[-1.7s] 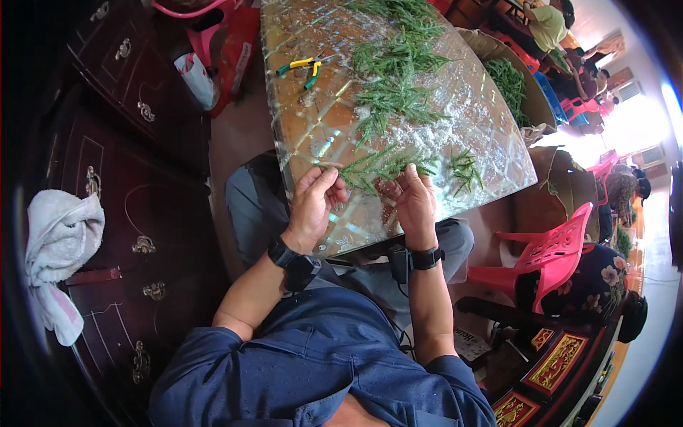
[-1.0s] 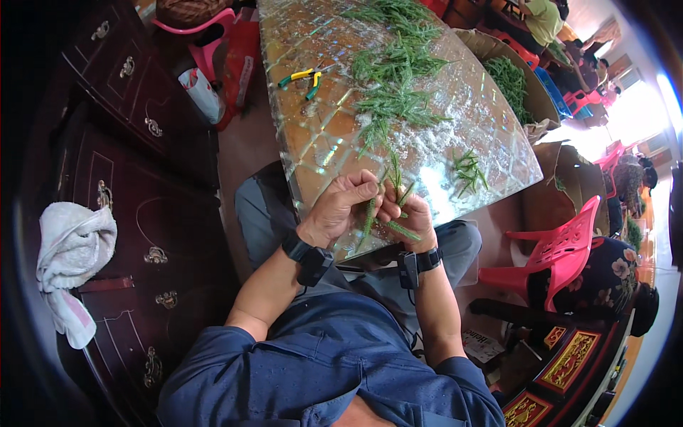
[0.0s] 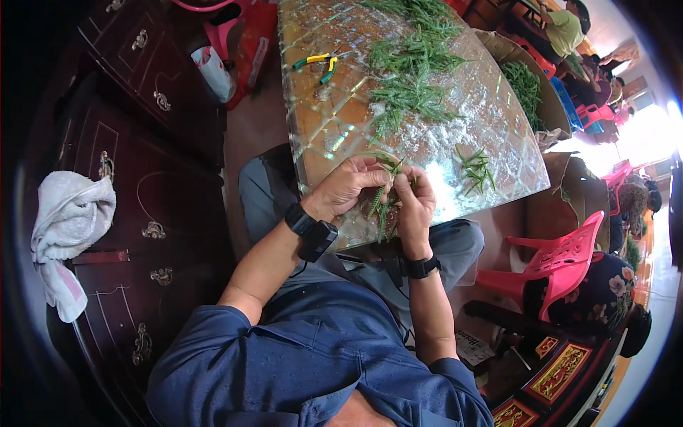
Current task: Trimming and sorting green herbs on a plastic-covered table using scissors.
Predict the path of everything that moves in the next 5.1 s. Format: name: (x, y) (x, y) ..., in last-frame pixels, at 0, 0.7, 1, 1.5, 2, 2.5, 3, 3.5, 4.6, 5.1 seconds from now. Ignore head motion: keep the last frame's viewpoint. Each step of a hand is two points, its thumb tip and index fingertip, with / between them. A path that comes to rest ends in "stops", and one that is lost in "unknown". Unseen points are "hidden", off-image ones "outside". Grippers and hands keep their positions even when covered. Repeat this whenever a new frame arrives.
green sprig bunch: (385, 192) (380, 191) (373, 190) (376, 184) (385, 192) (389, 213) (390, 198) (381, 188) (390, 212) (393, 216)
left hand: (389, 172)/(398, 165) (382, 176)/(391, 166) (377, 174)/(384, 170) (379, 164)/(384, 159) (374, 164)/(388, 171) (388, 188)/(389, 193) (385, 176)/(381, 170) (380, 171)/(384, 175) (386, 188)/(396, 198) (392, 190)/(379, 187)
right hand: (402, 175)/(399, 175) (398, 174)/(390, 181) (391, 169)/(384, 177) (396, 157)/(390, 161) (400, 165)/(396, 170) (392, 182)/(392, 186) (399, 170)/(402, 175) (388, 174)/(393, 177) (400, 190)/(403, 196) (391, 180)/(391, 189)

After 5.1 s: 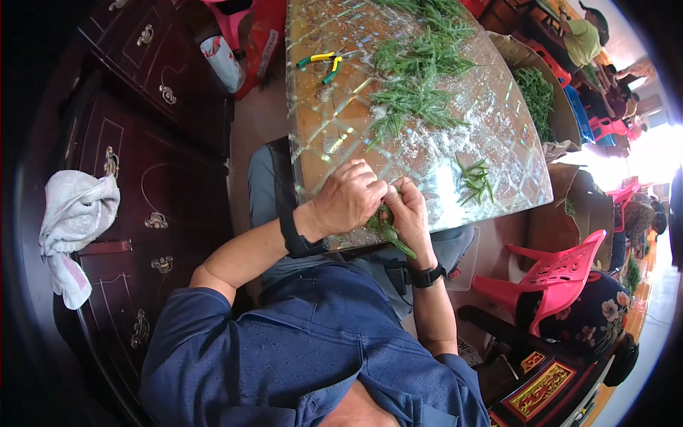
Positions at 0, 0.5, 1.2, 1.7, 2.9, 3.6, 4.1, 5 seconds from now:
green sprig bunch: (384, 222) (383, 222) (381, 216) (381, 218) (376, 211) (372, 221) (370, 227) (385, 210)
left hand: (384, 196)/(372, 194) (381, 202)/(391, 204) (374, 194)/(367, 199) (371, 189)/(386, 198) (370, 188)/(364, 183) (370, 198)/(378, 209) (368, 210)/(359, 221) (368, 174)/(374, 190)
right hand: (385, 187)/(385, 195) (391, 191)/(391, 196) (383, 187)/(388, 194) (398, 188)/(396, 196) (383, 182)/(384, 193) (382, 193)/(381, 199) (376, 199)/(380, 203) (404, 184)/(400, 193)

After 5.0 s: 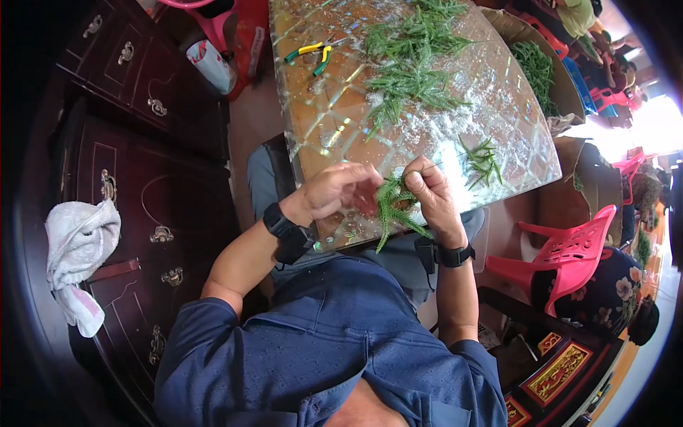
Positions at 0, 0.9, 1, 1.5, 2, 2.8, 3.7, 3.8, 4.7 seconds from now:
green sprig bunch: (392, 203) (384, 211) (380, 207) (389, 215) (384, 221) (396, 206) (395, 214) (394, 209) (395, 205)
left hand: (370, 166)/(379, 182) (376, 195)/(370, 190) (377, 180)/(367, 176) (383, 202)/(369, 212) (380, 206)/(364, 217) (386, 185)/(376, 186) (384, 195)/(395, 199) (383, 192)/(398, 195) (385, 192)/(388, 195)
right hand: (409, 174)/(406, 183) (388, 182)/(391, 187) (383, 176)/(385, 183) (394, 187)/(394, 194) (384, 195)/(389, 195) (404, 174)/(401, 186) (403, 187)/(404, 193) (404, 186)/(405, 192) (399, 189)/(404, 193)

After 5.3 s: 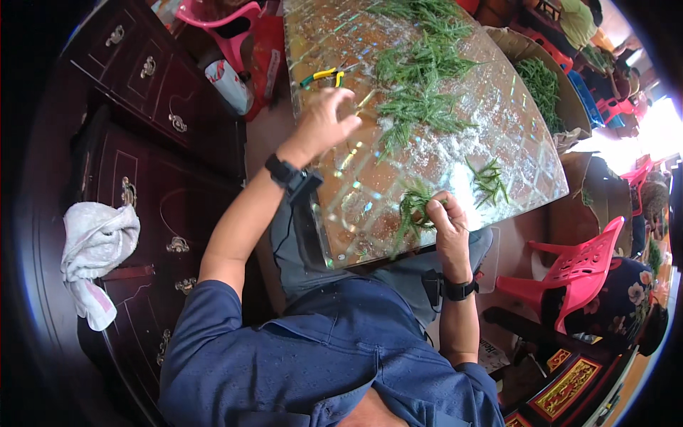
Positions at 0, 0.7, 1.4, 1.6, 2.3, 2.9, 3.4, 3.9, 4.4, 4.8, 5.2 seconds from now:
green sprig bunch: (415, 207) (427, 199) (421, 192) (412, 194) (402, 199) (405, 196) (429, 205) (478, 176) (474, 181) stops
yellow and green handled cutters: (331, 75) (329, 80) (381, 212) (385, 213) (388, 211) (393, 209) (401, 218) (356, 195) (331, 129) (334, 100) (339, 92)
left hand: (358, 120)/(351, 95) (331, 92)/(318, 78) (355, 233)/(369, 214) (359, 234)/(373, 213) (370, 232)/(380, 214) (381, 229)/(388, 217) (394, 244)/(406, 224) (351, 219)/(349, 194) (333, 145)/(318, 125) (338, 114)/(323, 99) (345, 108)/(330, 93)
right hand: (430, 203)/(425, 211) (441, 202)/(441, 203) (431, 201)/(437, 198) (424, 205)/(431, 203) (415, 209)/(422, 205) (418, 210)/(424, 205) (444, 199)/(442, 195) (497, 157)/(505, 154) (505, 140)/(522, 120) (483, 134)/(490, 117) (427, 119)/(429, 114)

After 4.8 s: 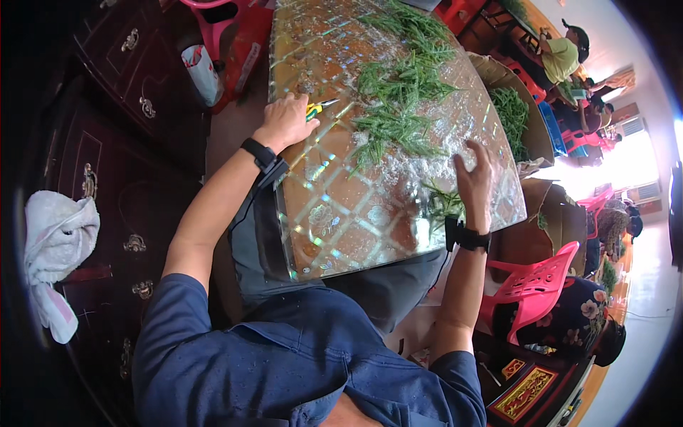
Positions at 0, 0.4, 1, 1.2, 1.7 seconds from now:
yellow and green handled cutters: (316, 108) (321, 101) (324, 100) (322, 103) (306, 118)
long-stemmed green sprig: hidden (405, 106) (450, 118) (452, 119) (386, 166)
left hand: (315, 122)/(302, 104) (323, 116)/(310, 99) (326, 116)/(312, 93) (323, 119)/(314, 89) (377, 207)/(397, 174)
right hand: (457, 161)/(466, 145) (402, 138)/(404, 133) (462, 168)/(457, 159) (472, 175)/(467, 164) (366, 221)/(363, 214)

